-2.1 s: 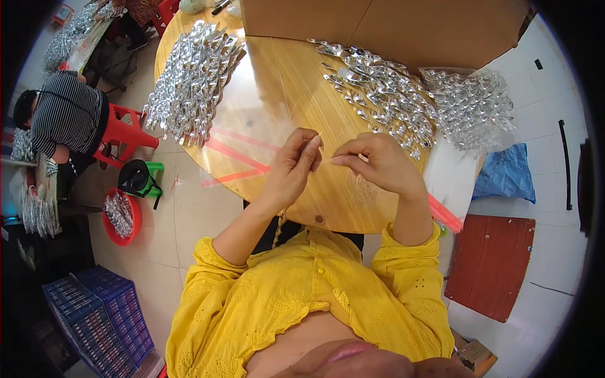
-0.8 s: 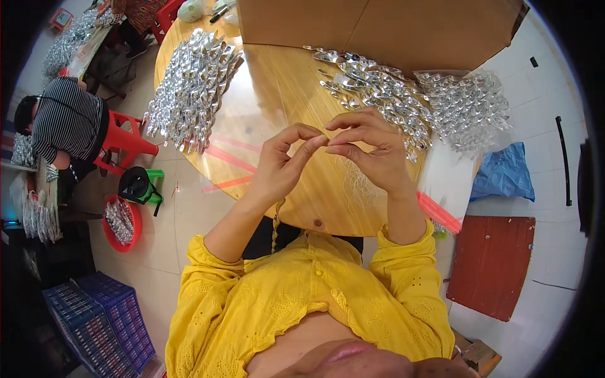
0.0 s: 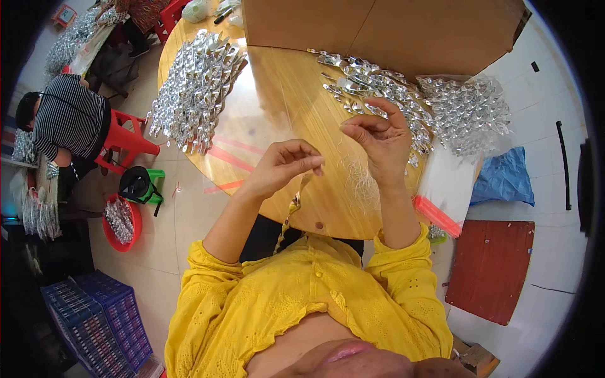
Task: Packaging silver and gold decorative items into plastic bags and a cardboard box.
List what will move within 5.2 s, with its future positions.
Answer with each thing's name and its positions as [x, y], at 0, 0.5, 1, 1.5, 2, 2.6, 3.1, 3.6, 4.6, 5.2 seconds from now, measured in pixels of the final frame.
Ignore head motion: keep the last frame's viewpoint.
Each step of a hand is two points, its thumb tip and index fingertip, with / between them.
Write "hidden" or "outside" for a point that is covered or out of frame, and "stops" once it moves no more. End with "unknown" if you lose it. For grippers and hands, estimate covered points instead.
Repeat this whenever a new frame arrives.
twisted silver spiral ornament: [290, 212] [280, 216] [271, 221] [264, 219] [263, 212] [242, 217] [272, 222] [228, 135] [183, 90] hidden
thin white hanging string: [331, 146] [318, 162] [317, 163] [313, 186] [319, 175] [251, 174] hidden hidden hidden hidden
left hand: [317, 157]/[325, 153] [315, 165]/[322, 148] [313, 167]/[319, 166] [314, 187]/[317, 196] [294, 180]/[301, 185] [244, 163]/[247, 174] [299, 203]/[305, 189] [219, 169]/[219, 149] [183, 74]/[178, 67] [194, 82]/[188, 69]
right hand: [347, 133]/[363, 105] [326, 170]/[345, 155] [325, 177]/[316, 158] [329, 186]/[316, 180] [352, 170]/[345, 170] [396, 148]/[391, 145] [390, 132]/[385, 126] [374, 137]/[370, 124] [398, 172]/[396, 167] [347, 152]/[350, 151]

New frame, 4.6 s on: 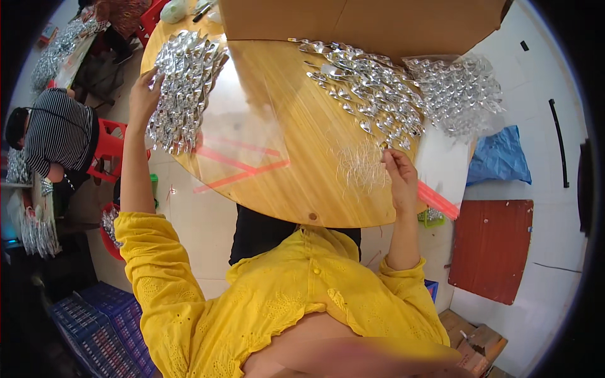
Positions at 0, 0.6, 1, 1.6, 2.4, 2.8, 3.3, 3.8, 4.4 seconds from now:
twisted silver spiral ornament: hidden hidden hidden [364, 116] [248, 94] [277, 203] [283, 203] stops
thin white hanging string: hidden [338, 150] [439, 141] [457, 194] [411, 181] [341, 168] [299, 171] [301, 170] [304, 172]
left hand: [165, 77]/[159, 70] [175, 83]/[169, 70] [258, 120]/[261, 104] [381, 148]/[385, 142] [145, 67]/[138, 18] [281, 173]/[293, 171] [287, 174]/[300, 169] stops
right hand: [389, 157]/[387, 152] [336, 140]/[339, 139] [460, 138]/[457, 132] [465, 199]/[461, 194] [415, 183]/[413, 180] [340, 173]/[343, 169] [310, 176]/[314, 173] stops

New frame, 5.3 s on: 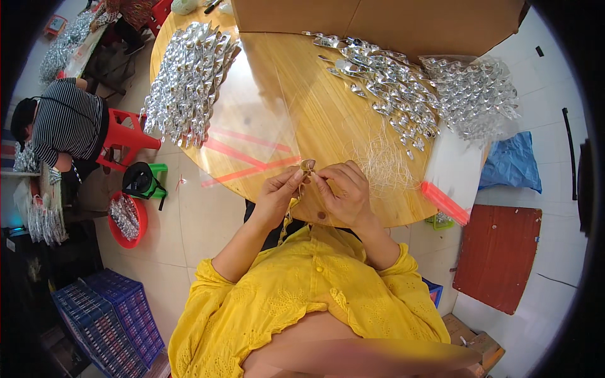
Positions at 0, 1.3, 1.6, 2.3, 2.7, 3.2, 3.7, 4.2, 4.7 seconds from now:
twisted silver spiral ornament: [293, 202] [290, 208] [292, 206] [272, 210] [270, 209] [283, 201] [282, 205] [255, 205] [276, 215]
thin white hanging string: [310, 173] [310, 162] [321, 153] [327, 138] [330, 133] [336, 143] [338, 139] [328, 157] [325, 159]
left hand: [300, 173]/[313, 166] [302, 155]/[310, 153] [318, 152]/[329, 146] [322, 137]/[324, 136] [311, 128]/[316, 129] [334, 140]/[340, 139] [319, 158]/[326, 154] [323, 166]/[331, 152] [318, 161]/[326, 167]
right hand: [321, 180]/[325, 175] [319, 173]/[321, 152] [322, 157]/[320, 151] [339, 146]/[345, 142] [353, 144]/[358, 138] [344, 147]/[348, 136] [365, 127]/[373, 112] [332, 166]/[350, 154] [332, 176]/[320, 153]

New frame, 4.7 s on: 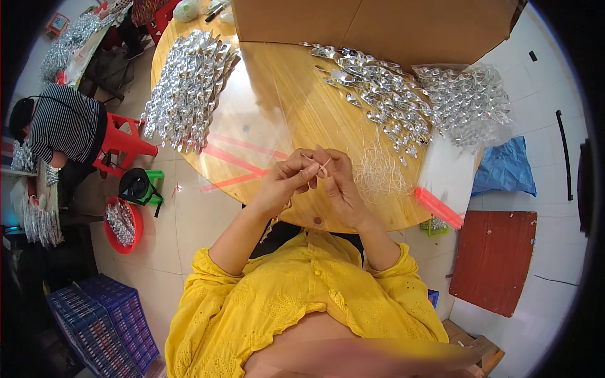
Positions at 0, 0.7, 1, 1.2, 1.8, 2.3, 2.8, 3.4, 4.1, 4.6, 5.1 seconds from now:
twisted silver spiral ornament: [274, 219] [266, 209] [280, 216] [264, 217] [257, 218] [266, 190] [306, 155] [296, 167] [238, 83] hidden hidden
thin white hanging string: [321, 165] [326, 165] [299, 175] hidden hidden hidden hidden hidden hidden hidden hidden
left hand: [314, 167]/[323, 173] [302, 172]/[305, 177] [294, 175]/[296, 183] [262, 158]/[265, 167] [256, 157]/[259, 163] [256, 145]/[251, 128] [287, 222]/[294, 206] [272, 226]/[281, 211] [220, 184]/[205, 169] [217, 144]/[187, 125] [226, 149]/[194, 135]
right hand: [329, 182]/[317, 159] [352, 167]/[347, 163] [364, 156]/[362, 156] [386, 147]/[386, 153] [367, 147]/[365, 152] [277, 220]/[274, 204] [301, 159]/[297, 154] [292, 197]/[273, 188] [233, 104]/[220, 108] [237, 106]/[224, 106] [231, 107]/[212, 112]

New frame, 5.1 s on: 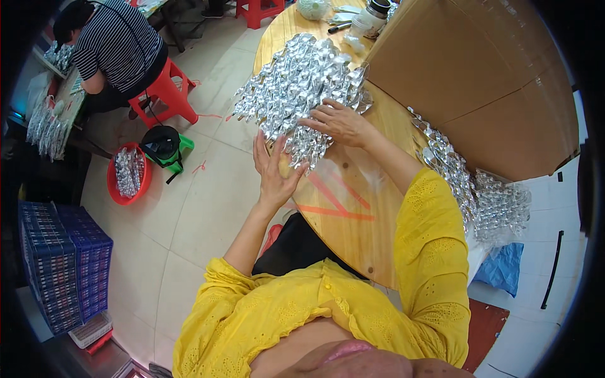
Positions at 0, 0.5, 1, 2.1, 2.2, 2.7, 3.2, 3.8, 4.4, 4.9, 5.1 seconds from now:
bunch of silver spiral ornaments: [331, 118] [336, 119] [373, 99] [411, 153] [412, 153] [414, 153] [413, 157] [414, 158] [415, 160] [421, 164] [417, 166]
left hand: [307, 166]/[285, 137] [297, 161]/[282, 137] [309, 163]/[297, 132] [412, 183]/[412, 131] [409, 181]/[409, 140] [411, 187]/[409, 152] [413, 185]/[412, 154] [407, 186]/[403, 151] [408, 194]/[406, 156] [407, 196]/[409, 164] [408, 204]/[413, 173]
right hand: [326, 128]/[306, 122] [331, 133]/[319, 128] [376, 91]/[384, 77] [406, 160]/[419, 131] [416, 160]/[423, 135] [435, 157]/[444, 149] [445, 164]/[450, 155] [428, 153]/[449, 146] [427, 153]/[446, 143] [415, 159]/[441, 138] [404, 168]/[438, 141]

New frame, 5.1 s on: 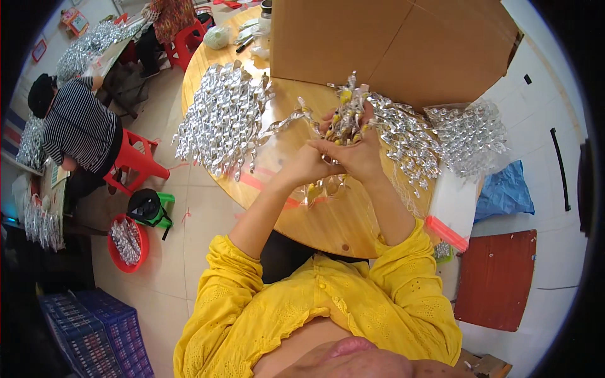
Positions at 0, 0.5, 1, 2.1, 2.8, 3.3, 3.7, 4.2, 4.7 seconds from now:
bunch of silver spiral ornaments: [340, 134] [381, 145] [367, 158] [384, 180] [423, 200] [405, 207] [352, 188] [354, 195] [368, 199]
twisted silver spiral ornament: [282, 124] [282, 124] [305, 148] hidden hidden hidden hidden hidden hidden
clear plastic bag with red strip: [285, 162] [285, 162] [285, 162] [285, 162] [285, 162] [300, 163] [296, 174] [301, 173] [323, 186]
left hand: [351, 173]/[347, 142] [241, 157]/[237, 145] [285, 159]/[287, 149] [383, 214]/[359, 134] [285, 197]/[282, 180] [274, 169]/[270, 156] [295, 159]/[296, 145] [275, 143]/[264, 126] [288, 156]/[289, 146]
right hand: [320, 142]/[350, 101] [370, 138]/[395, 113] [352, 163]/[359, 148] [363, 188]/[375, 160] [433, 170]/[419, 155] [400, 181]/[388, 170] [331, 171]/[322, 161] [321, 179]/[329, 164] [355, 178]/[357, 169]

